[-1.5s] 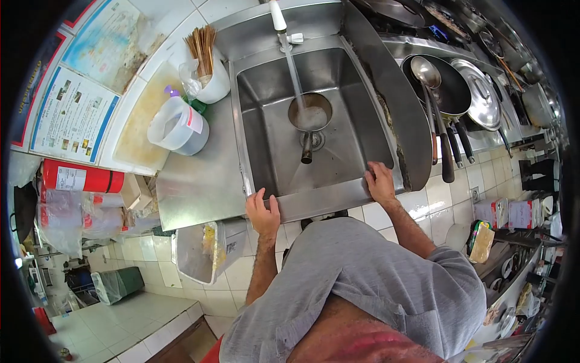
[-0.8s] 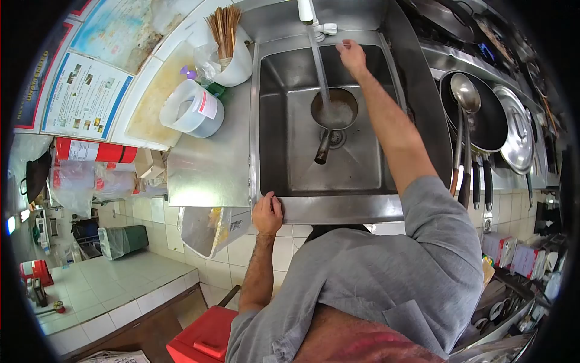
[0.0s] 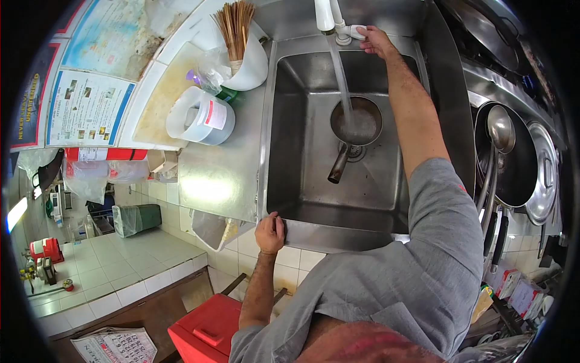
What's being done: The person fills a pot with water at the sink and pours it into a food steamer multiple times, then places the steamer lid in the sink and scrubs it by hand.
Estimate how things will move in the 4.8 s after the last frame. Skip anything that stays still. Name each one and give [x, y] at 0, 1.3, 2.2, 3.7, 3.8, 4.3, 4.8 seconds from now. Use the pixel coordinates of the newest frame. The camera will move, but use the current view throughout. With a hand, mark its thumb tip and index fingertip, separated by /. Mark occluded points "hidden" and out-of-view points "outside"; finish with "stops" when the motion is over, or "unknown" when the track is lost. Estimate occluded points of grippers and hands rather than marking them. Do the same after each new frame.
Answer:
right hand: [356, 27]/[362, 29] [354, 35]/[362, 26] stops

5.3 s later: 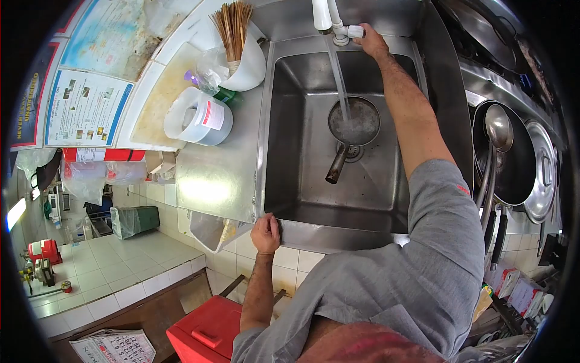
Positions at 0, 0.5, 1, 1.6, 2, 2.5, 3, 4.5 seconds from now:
metal saucepan with long handle: [353, 123] [353, 123] [353, 123] [353, 123] [353, 123] [353, 123] [354, 138] outside
left hand: [273, 218]/[272, 216] [273, 217]/[272, 216] [272, 218]/[272, 216] [272, 217]/[272, 216] [272, 217]/[272, 215] [270, 217]/[270, 216] [269, 218]/[268, 216] [340, 281]/[340, 275]
right hand: [354, 39]/[360, 26] [353, 39]/[360, 27] [353, 39]/[360, 27] [352, 39]/[363, 28] [353, 27]/[357, 38] [356, 132]/[358, 142] [345, 158]/[350, 161] [393, 362]/outside

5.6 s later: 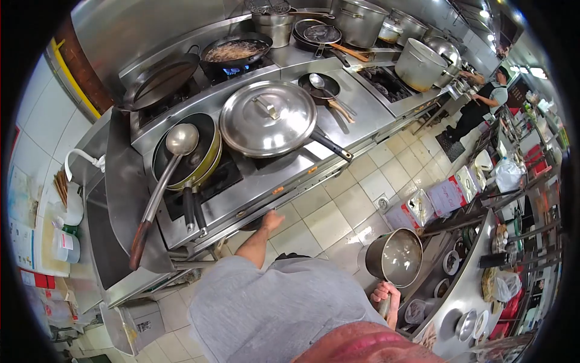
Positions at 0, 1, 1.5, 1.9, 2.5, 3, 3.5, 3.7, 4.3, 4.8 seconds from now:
metal saucepan with long handle: [396, 258] [446, 177] [443, 167] [439, 160] [436, 155] [439, 148] [460, 132] [463, 126] [468, 114] [476, 111]
left hand: [283, 218]/[276, 216] [319, 167]/[312, 170] [302, 174]/[300, 174] [305, 172]/[302, 174] [314, 168]/[310, 171] [321, 178]/[316, 183] [398, 148]/[390, 146] [422, 124]/[416, 122] [456, 89]/[452, 84] [448, 55]/[440, 53]
right hand: [387, 282]/[388, 288] [441, 202]/[442, 204] [439, 190]/[441, 193] [437, 184]/[440, 188] [434, 179]/[436, 181] [436, 171]/[439, 174] [454, 153]/[456, 156] [458, 146]/[459, 148] [464, 129]/[465, 132] [473, 125]/[473, 127]

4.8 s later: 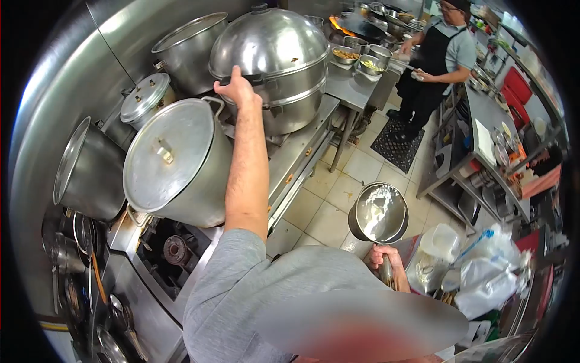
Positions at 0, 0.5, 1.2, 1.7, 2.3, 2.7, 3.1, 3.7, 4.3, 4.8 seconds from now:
metal saucepan with long handle: [379, 214] [397, 170] [396, 150] [399, 104] [357, 22] [353, 5] [333, 3] [306, 26] stops
domed steel steamer lid: [269, 44] [269, 44] [269, 44] [269, 44] [269, 50] [267, 32] [251, 30] [248, 31] [242, 33] [235, 35]
left hand: [237, 69]/[217, 82] [237, 68]/[221, 75] [239, 68]/[223, 75] [271, 26]/[239, 22] [266, 4]/[262, 4] outside outside outside outside outside
right hand: [377, 246]/[378, 248] [397, 202]/[400, 205] [400, 182]/[403, 186] [408, 136]/[410, 139] [391, 49]/[390, 52] [370, 13]/[375, 18] [339, 3]/[344, 6] [318, 39]/[322, 40] [325, 45]/[328, 47] [331, 48]/[325, 48]

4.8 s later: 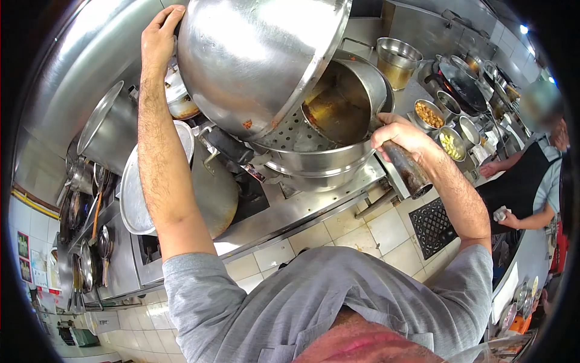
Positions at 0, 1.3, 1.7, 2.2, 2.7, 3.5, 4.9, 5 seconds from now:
metal saucepan with long handle: [344, 103] [450, 156] [426, 165] [401, 114] [396, 103] hidden hidden hidden
domed steel steamer lid: [261, 60] [322, 81] [321, 91] [309, 101] [309, 101] [293, 75] [71, 317] [71, 321]
left hand: [178, 12]/[180, 9] [310, 9]/[301, 7] [329, 39]/[315, 18] [249, 238]/[238, 231] [279, 278]/[275, 276] [266, 324]/[266, 326] [220, 356]/[225, 356] [216, 354]/[224, 353]
right hand: [375, 143]/[371, 134] [446, 191]/[436, 187] [430, 189]/[423, 190] [431, 127]/[429, 119] [414, 45]/[414, 36] outside [46, 298]/[44, 299] [46, 303]/[45, 304]

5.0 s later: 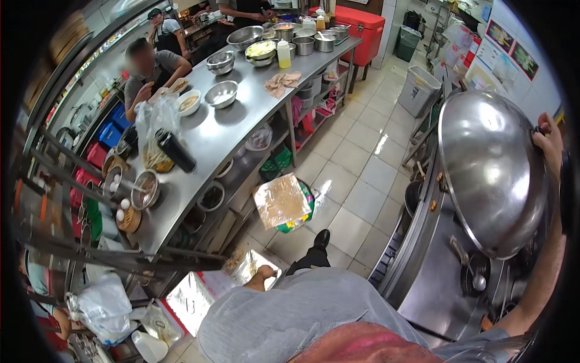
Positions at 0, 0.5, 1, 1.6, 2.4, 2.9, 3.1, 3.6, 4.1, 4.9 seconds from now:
domed steel steamer lid: [491, 172] [459, 67] [448, 47] [453, 48] [473, 88] [465, 101] [463, 105] [463, 92] stops
white plastic tub with red label: hidden hidden hidden hidden [478, 86] [478, 86] [479, 85] [471, 85] [463, 87] [463, 84]
left hand: [276, 269]/[272, 273] [322, 154]/[320, 152] [343, 148]/[342, 150] [362, 81]/[363, 81] [422, 77]/[424, 78] [467, 69]/[470, 68] [477, 75]/[479, 73] [470, 72]/[470, 71] [465, 58]/[466, 58] [468, 70]/[470, 71]
right hand: [540, 136]/[539, 123] [484, 42]/[483, 32] [456, 25]/[458, 24] [465, 44]/[468, 43] [485, 100]/[486, 102] [471, 111]/[471, 113] [466, 114]/[467, 114] [474, 69]/[475, 70] [468, 71]/[470, 73] [479, 70]/[482, 72]

